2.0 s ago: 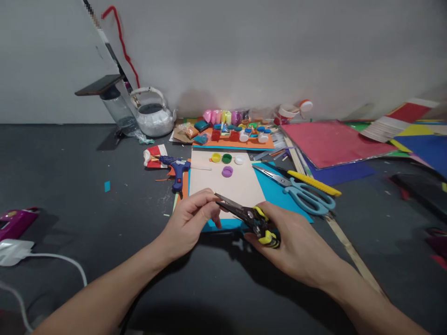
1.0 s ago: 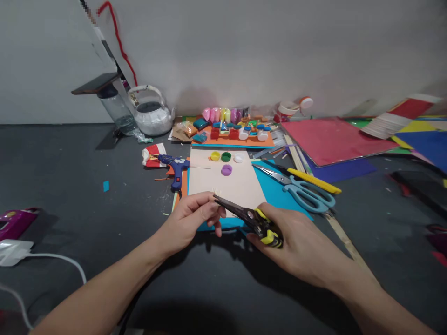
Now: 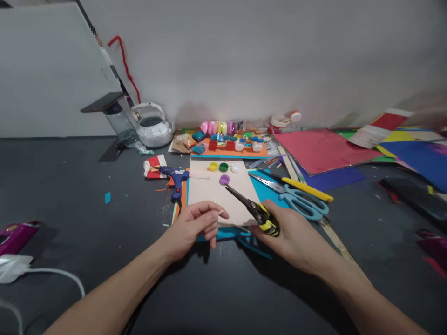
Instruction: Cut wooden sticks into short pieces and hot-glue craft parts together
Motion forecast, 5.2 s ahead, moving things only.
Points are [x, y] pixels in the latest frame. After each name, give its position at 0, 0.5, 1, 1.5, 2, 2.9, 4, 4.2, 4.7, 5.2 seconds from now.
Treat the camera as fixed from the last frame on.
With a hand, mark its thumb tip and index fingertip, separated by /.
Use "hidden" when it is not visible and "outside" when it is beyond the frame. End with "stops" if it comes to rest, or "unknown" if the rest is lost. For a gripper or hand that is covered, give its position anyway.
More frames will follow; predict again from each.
black and yellow snips: [257, 211] [262, 203] [262, 199] [268, 197] [259, 210] [258, 213] [262, 214] [264, 209] [262, 212] [261, 213]
thin wooden stick: [241, 228] [241, 228] [241, 230] [246, 216] [230, 194] [227, 194] [233, 198] [236, 195] [233, 196] [232, 195]
left hand: [222, 214]/[226, 221] [229, 218]/[228, 221] [242, 233]/[244, 235] [255, 223]/[250, 225] [241, 195]/[237, 195] [238, 194]/[232, 199] [236, 198]/[237, 208] [236, 196]/[238, 201] [236, 195]/[237, 205] [234, 195]/[236, 204]
right hand: [250, 223]/[261, 221] [261, 213]/[269, 208] [264, 212]/[271, 206] [265, 211]/[273, 203] [255, 222]/[261, 211] [254, 227]/[262, 220] [262, 222]/[271, 222] [258, 220]/[268, 219] [260, 222]/[266, 217] [260, 226]/[264, 220]

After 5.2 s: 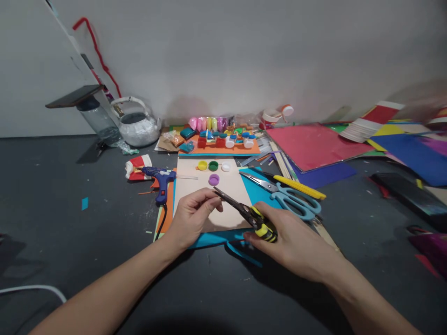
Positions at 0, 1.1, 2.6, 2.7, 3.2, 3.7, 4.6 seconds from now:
black and yellow snips: [250, 215] [253, 214] [250, 216] [250, 216] [252, 215] [250, 216] [257, 221]
left hand: [219, 197]/[222, 208] [219, 197]/[224, 200] [218, 195]/[218, 200] [218, 195]/[218, 201] [217, 195]/[218, 197] [217, 196]/[217, 201] [220, 204]/[224, 206]

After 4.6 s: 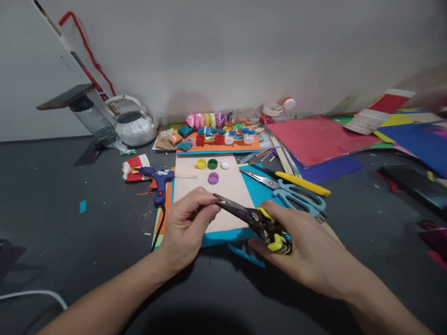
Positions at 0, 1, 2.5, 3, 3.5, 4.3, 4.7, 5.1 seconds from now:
black and yellow snips: [258, 221] [259, 221] [253, 206] [253, 212] [254, 209] [249, 215] [250, 215] [252, 212]
thin wooden stick: [219, 203] [220, 201] [221, 192] [224, 193] [223, 195] [224, 197] [224, 195] [213, 195]
left hand: [218, 205]/[223, 208] [217, 203]/[221, 205] [218, 192]/[218, 202] [223, 196]/[224, 205] [218, 211]/[220, 194] [229, 204]/[230, 197] [227, 205]/[226, 204] [218, 195]/[218, 202]
right hand: [250, 238]/[260, 227] [253, 233]/[267, 232] [246, 221]/[251, 210] [244, 228]/[251, 213] [246, 225]/[255, 217] [242, 230]/[251, 221] [243, 231]/[252, 222] [244, 228]/[252, 217]

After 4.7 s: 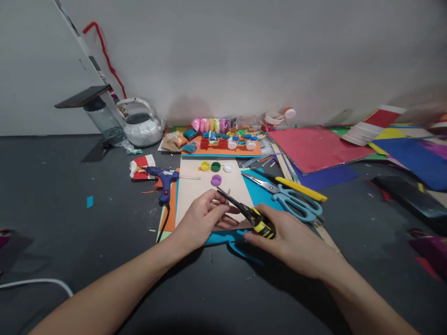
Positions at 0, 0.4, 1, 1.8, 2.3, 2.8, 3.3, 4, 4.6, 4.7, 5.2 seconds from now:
black and yellow snips: [251, 216] [253, 213] [257, 209] [263, 203] [260, 211] [255, 211] [255, 211] [252, 215] stops
thin wooden stick: [228, 195] [218, 195] [218, 203] [225, 197] [219, 186] [216, 187] [218, 186] [226, 195] [230, 195] stops
left hand: [231, 205]/[229, 204] [222, 195]/[222, 202] [215, 204]/[220, 206] [225, 192]/[221, 197] [217, 185]/[209, 186] [212, 180]/[205, 187] [220, 187]/[218, 186] [229, 195]/[222, 193] [228, 201]/[228, 210] stops
right hand: [245, 230]/[253, 223] [246, 227]/[252, 218] [249, 222]/[257, 212] [253, 216]/[258, 207] [249, 225]/[251, 211] [246, 226]/[251, 213] [245, 225]/[252, 215] [246, 231]/[259, 227] [246, 230]/[255, 224] [246, 231]/[256, 226] [247, 231]/[258, 227]

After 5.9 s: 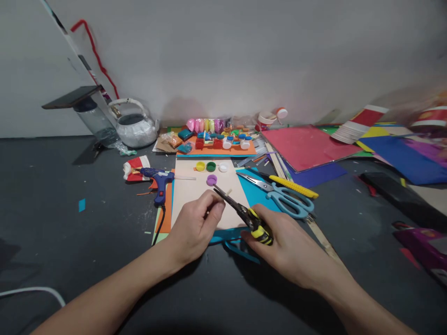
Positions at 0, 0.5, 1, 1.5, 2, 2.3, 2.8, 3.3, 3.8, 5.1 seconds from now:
left hand: [221, 204]/[225, 208] [219, 203]/[220, 215] [222, 202]/[225, 209] [216, 202]/[217, 218] [216, 203]/[217, 216] [216, 203]/[216, 220] [216, 202]/[216, 218] [223, 202]/[224, 217] [217, 205]/[218, 218] [234, 223]/[232, 234]
right hand: [244, 230]/[251, 228] [244, 230]/[248, 222] [245, 232]/[251, 226] [246, 230]/[249, 222] [247, 230]/[249, 222] [247, 229]/[248, 220] [247, 229]/[250, 223] [248, 232]/[251, 226] [248, 227]/[250, 220] [242, 223]/[232, 218]

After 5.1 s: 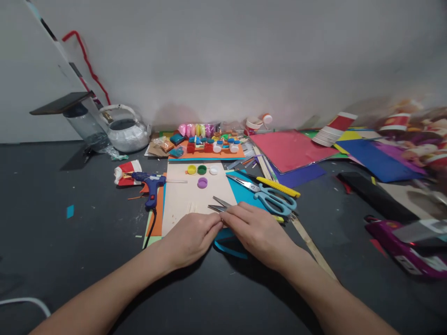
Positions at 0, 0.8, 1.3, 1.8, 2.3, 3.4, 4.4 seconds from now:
black and yellow snips: [234, 207] [234, 207] [234, 207] [234, 207] [234, 207] [242, 186] [230, 210]
thin wooden stick: hidden hidden [218, 211] [222, 209] [220, 211] [213, 203] [208, 201]
left hand: [222, 222]/[221, 233] [218, 223]/[212, 236] [216, 213]/[215, 227] [222, 211]/[222, 211] [222, 208]/[220, 217] [213, 204]/[212, 202] [209, 197]/[204, 200]
right hand: [229, 222]/[221, 218] [226, 225]/[228, 232] [227, 215]/[228, 223] [226, 209]/[226, 224] [219, 212]/[226, 231] [243, 201]/[242, 179] [238, 228]/[231, 206]

